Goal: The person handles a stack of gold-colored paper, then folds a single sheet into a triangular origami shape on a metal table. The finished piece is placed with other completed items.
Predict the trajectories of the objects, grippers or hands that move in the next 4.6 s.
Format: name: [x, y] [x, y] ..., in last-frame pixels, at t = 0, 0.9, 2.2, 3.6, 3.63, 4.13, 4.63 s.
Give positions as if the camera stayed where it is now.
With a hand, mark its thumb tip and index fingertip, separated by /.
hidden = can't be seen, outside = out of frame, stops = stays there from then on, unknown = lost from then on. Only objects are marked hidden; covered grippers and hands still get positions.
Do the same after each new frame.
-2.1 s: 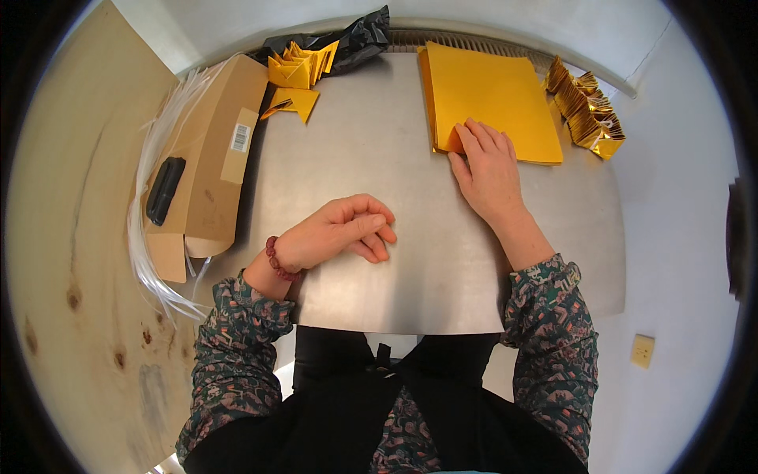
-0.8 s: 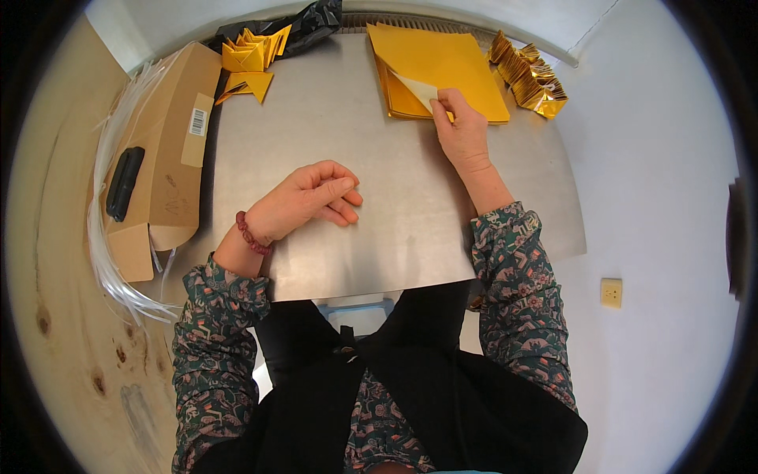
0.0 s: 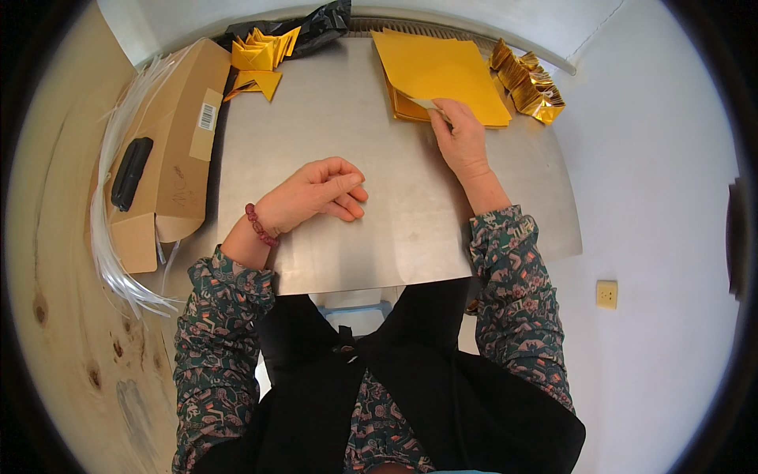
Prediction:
gold foil paper sheet: [441, 73] [378, 124] [371, 212] [362, 167] [362, 163] [356, 146] [354, 147]
left hand: [356, 174]/[361, 182] [254, 205]/[252, 180] [326, 282]/[332, 254] [327, 153]/[327, 128] [326, 153]/[328, 126] [302, 134]/[313, 117] [297, 124]/[305, 118]
right hand: [433, 111]/[436, 101] [501, 127]/[497, 116] [391, 277]/[372, 247] [379, 184]/[378, 176] [380, 177]/[380, 168] [388, 132]/[389, 125] [398, 126]/[388, 108]

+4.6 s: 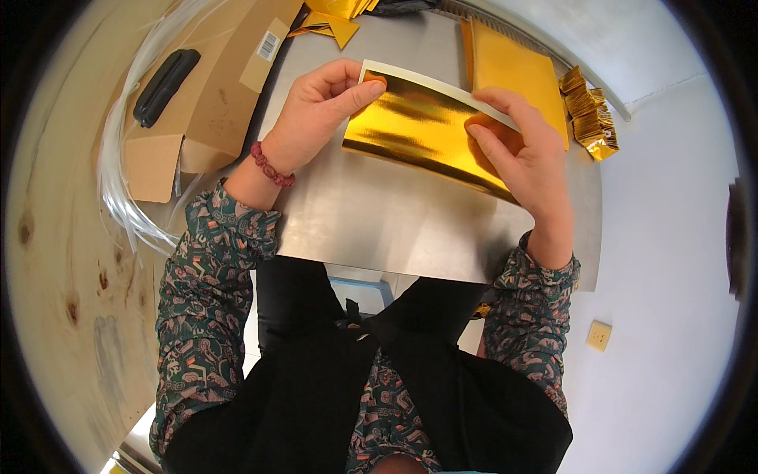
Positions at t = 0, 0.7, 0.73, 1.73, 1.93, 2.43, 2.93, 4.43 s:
gold foil paper sheet: [432, 133] [434, 137] [434, 137] [435, 137] [435, 137] [437, 138] [435, 149] [434, 189]
left hand: [377, 88]/[385, 85] [368, 82]/[379, 82] [368, 82]/[378, 82] [374, 80]/[381, 90] [375, 79]/[384, 89] [377, 79]/[383, 90] [376, 99]/[367, 116] [384, 146]/[370, 144]
right hand: [482, 125]/[478, 104] [489, 122]/[487, 112] [489, 122]/[487, 113] [490, 124]/[489, 118] [490, 125]/[489, 118] [491, 123]/[489, 118] [483, 133]/[481, 130] [466, 164]/[467, 162]

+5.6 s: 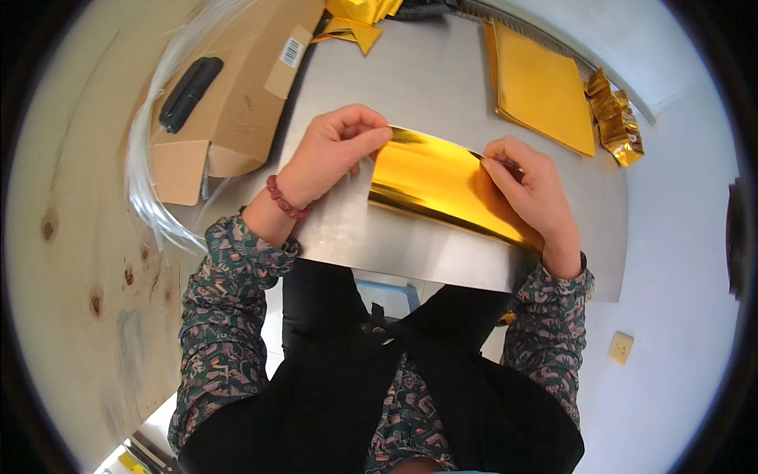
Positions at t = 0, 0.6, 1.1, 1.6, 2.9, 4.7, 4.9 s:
left hand: [385, 133]/[389, 133] [384, 128]/[387, 130] [383, 146]/[374, 146] [383, 148]/[380, 135] [384, 129]/[385, 117] [379, 130]/[385, 127] [380, 130]/[386, 128]

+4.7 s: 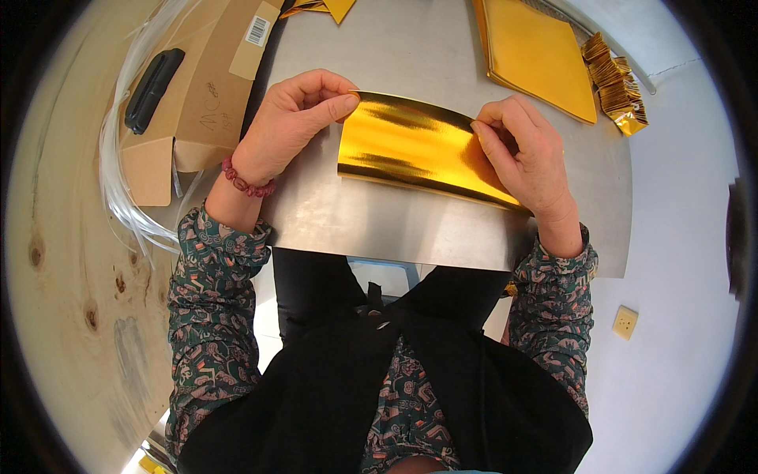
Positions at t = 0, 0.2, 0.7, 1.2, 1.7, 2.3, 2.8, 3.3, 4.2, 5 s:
gold foil paper sheet: [432, 148] [433, 149] [429, 154] [428, 159] [441, 158] [474, 132] [436, 140] [431, 130] [425, 128] [420, 122]
left hand: [349, 100]/[357, 97] [350, 100]/[357, 97] [354, 110]/[350, 116] [360, 111]/[368, 104] [383, 140]/[405, 128] [376, 140]/[395, 121] [385, 131]/[398, 107] [378, 153]/[390, 92] [382, 156]/[394, 95] [421, 204]/[442, 140]

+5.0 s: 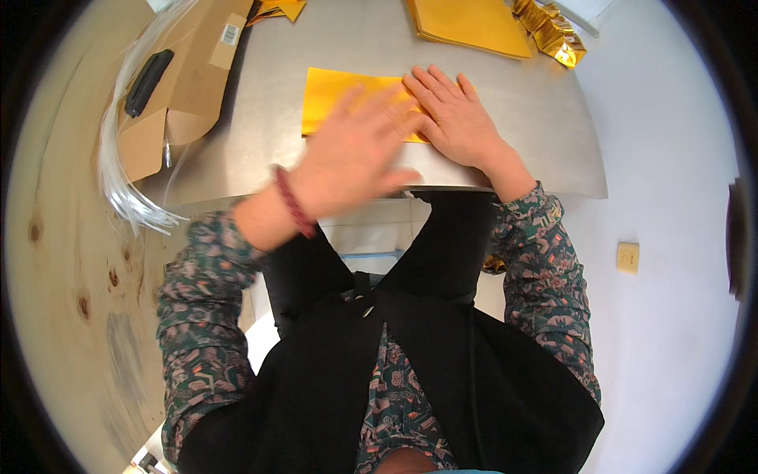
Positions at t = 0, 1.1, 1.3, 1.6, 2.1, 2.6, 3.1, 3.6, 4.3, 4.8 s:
gold foil paper sheet: [391, 101] [385, 111] [385, 111] [383, 110] [391, 113] [389, 114] [407, 115] [382, 117] [384, 111] [390, 112]
left hand: [403, 170]/[412, 107] [347, 193]/[336, 139] [332, 193]/[315, 144] [335, 170]/[320, 125] [371, 133]/[379, 91] [366, 136]/[368, 88] [365, 139]/[366, 91] [333, 168]/[339, 115] [318, 89]/[311, 80] [346, 130]/[354, 101]

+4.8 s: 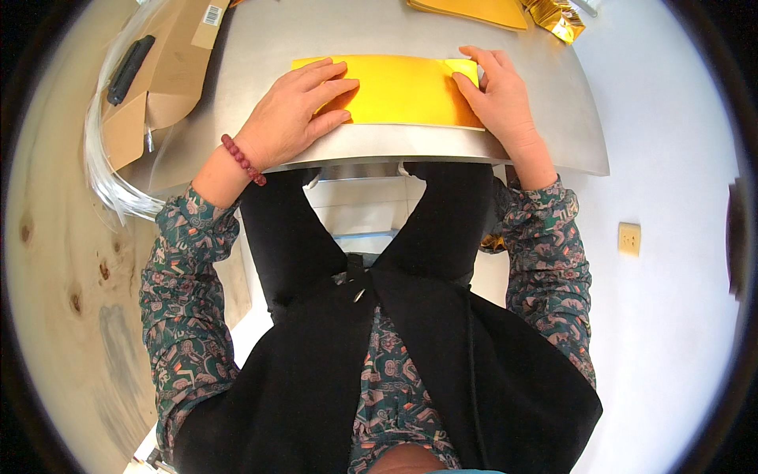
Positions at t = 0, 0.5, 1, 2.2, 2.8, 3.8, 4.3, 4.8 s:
left hand: [339, 110]/[348, 79] [324, 122]/[340, 87] [295, 115]/[319, 87] [318, 150]/[326, 112] [323, 132]/[329, 103] [314, 158]/[326, 131] [305, 149]/[322, 111] [305, 157]/[327, 118]
right hand: [459, 74]/[463, 53] [439, 127]/[432, 111] [461, 126]/[448, 117] [466, 98]/[452, 94] [469, 92]/[455, 85] [382, 164]/[375, 146] [386, 125]/[397, 124] [387, 122]/[399, 129]

